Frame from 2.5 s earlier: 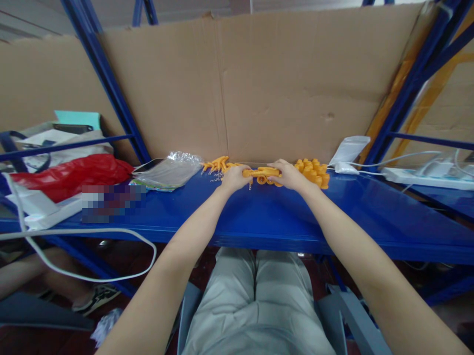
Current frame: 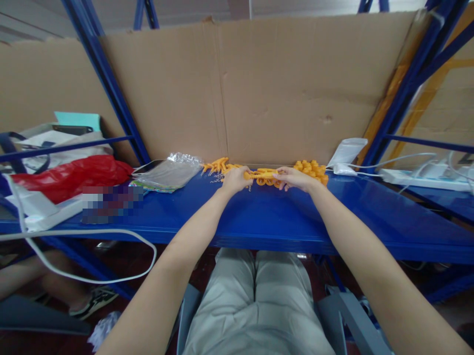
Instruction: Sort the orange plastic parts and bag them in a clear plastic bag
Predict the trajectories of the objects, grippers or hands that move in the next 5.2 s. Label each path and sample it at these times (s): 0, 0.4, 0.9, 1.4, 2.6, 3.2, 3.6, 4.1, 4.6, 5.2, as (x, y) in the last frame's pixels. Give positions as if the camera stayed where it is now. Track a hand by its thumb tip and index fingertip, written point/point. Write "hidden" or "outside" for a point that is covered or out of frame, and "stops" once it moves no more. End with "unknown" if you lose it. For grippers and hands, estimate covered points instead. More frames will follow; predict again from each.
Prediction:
orange plastic tube assembly: (263, 175) (263, 175) (264, 174) (265, 174) (264, 174) (264, 173) (263, 171) (272, 164) (272, 170) (272, 170)
left hand: (250, 180)/(250, 174) (249, 180)/(249, 173) (250, 178)/(251, 172) (252, 181)/(253, 173) (252, 178)/(253, 172) (249, 176)/(251, 168) (248, 170)/(251, 155) (264, 166)/(270, 157) (258, 171)/(259, 172) (245, 187)/(251, 172)
right hand: (269, 174)/(271, 176) (268, 171)/(273, 181) (272, 164)/(273, 182) (269, 178)/(275, 177) (270, 169)/(277, 178) (273, 172)/(279, 178) (275, 175)/(277, 177) (275, 173)/(276, 175) (279, 178)/(278, 184) (279, 175)/(278, 176)

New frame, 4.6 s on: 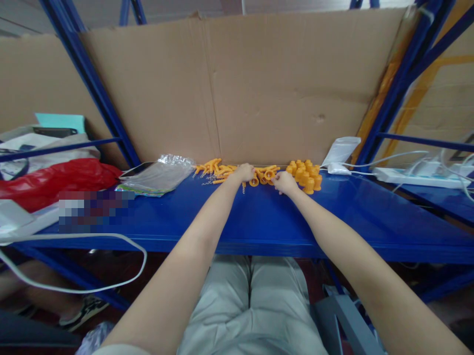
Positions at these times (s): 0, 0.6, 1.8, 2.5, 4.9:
left hand: (252, 172)/(253, 173) (239, 189)/(245, 173) (256, 186)/(251, 179) (242, 176)/(241, 170) (228, 196)/(219, 201)
right hand: (273, 179)/(272, 186) (273, 176)/(272, 176) (261, 188)/(261, 178) stops

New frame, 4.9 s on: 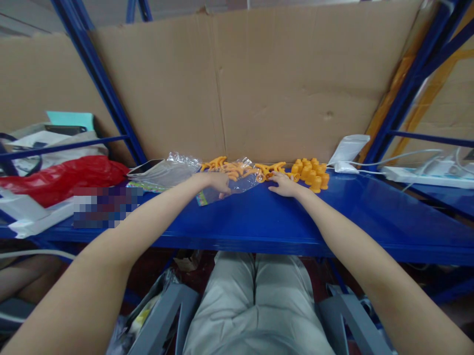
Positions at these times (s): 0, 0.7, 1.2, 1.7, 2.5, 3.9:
clear plastic bag with colorful header: (230, 184) (221, 182) (220, 181) (220, 184) (217, 185) (216, 184)
left hand: (234, 194)/(224, 198) (253, 187)/(244, 182) (245, 181)/(237, 181) (252, 188)/(240, 186) (245, 191)/(243, 195) (244, 178)/(245, 183)
right hand: (268, 187)/(265, 179) (267, 189)/(263, 180) (268, 188)/(264, 181) (274, 181)/(273, 174) (273, 180)/(275, 171) (258, 177)/(260, 173)

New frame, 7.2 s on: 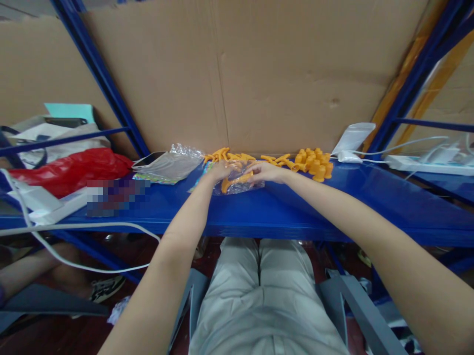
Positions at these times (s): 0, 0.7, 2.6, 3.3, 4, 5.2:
clear plastic bag with colorful header: (230, 178) (217, 181) (248, 173) (251, 171) (252, 171) (248, 178)
left hand: (234, 167)/(234, 163) (259, 171)/(247, 176) (227, 164)/(228, 167) (228, 172)/(225, 179) (225, 171)/(224, 176) (250, 165)/(243, 157)

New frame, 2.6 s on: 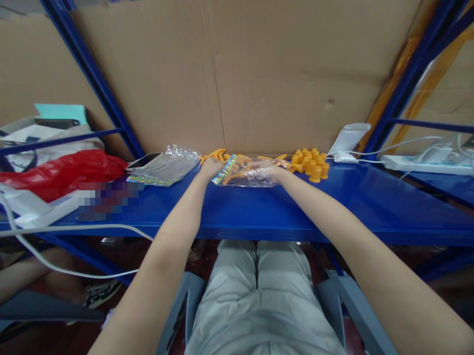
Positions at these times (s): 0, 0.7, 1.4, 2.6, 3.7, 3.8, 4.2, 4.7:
orange plastic part with ring end: hidden (236, 174) (235, 176) (231, 188) stops
left hand: (223, 165)/(224, 168) (224, 173)/(222, 180) (221, 172)/(221, 177) (247, 165)/(240, 158) (239, 168)/(232, 162) stops

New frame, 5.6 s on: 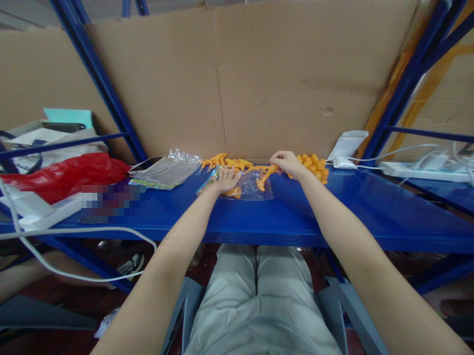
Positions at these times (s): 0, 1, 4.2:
orange plastic part with ring end: (267, 175) (251, 180) (244, 177)
right hand: (270, 163)/(270, 162) (255, 176)/(252, 174) (251, 184)/(252, 179)

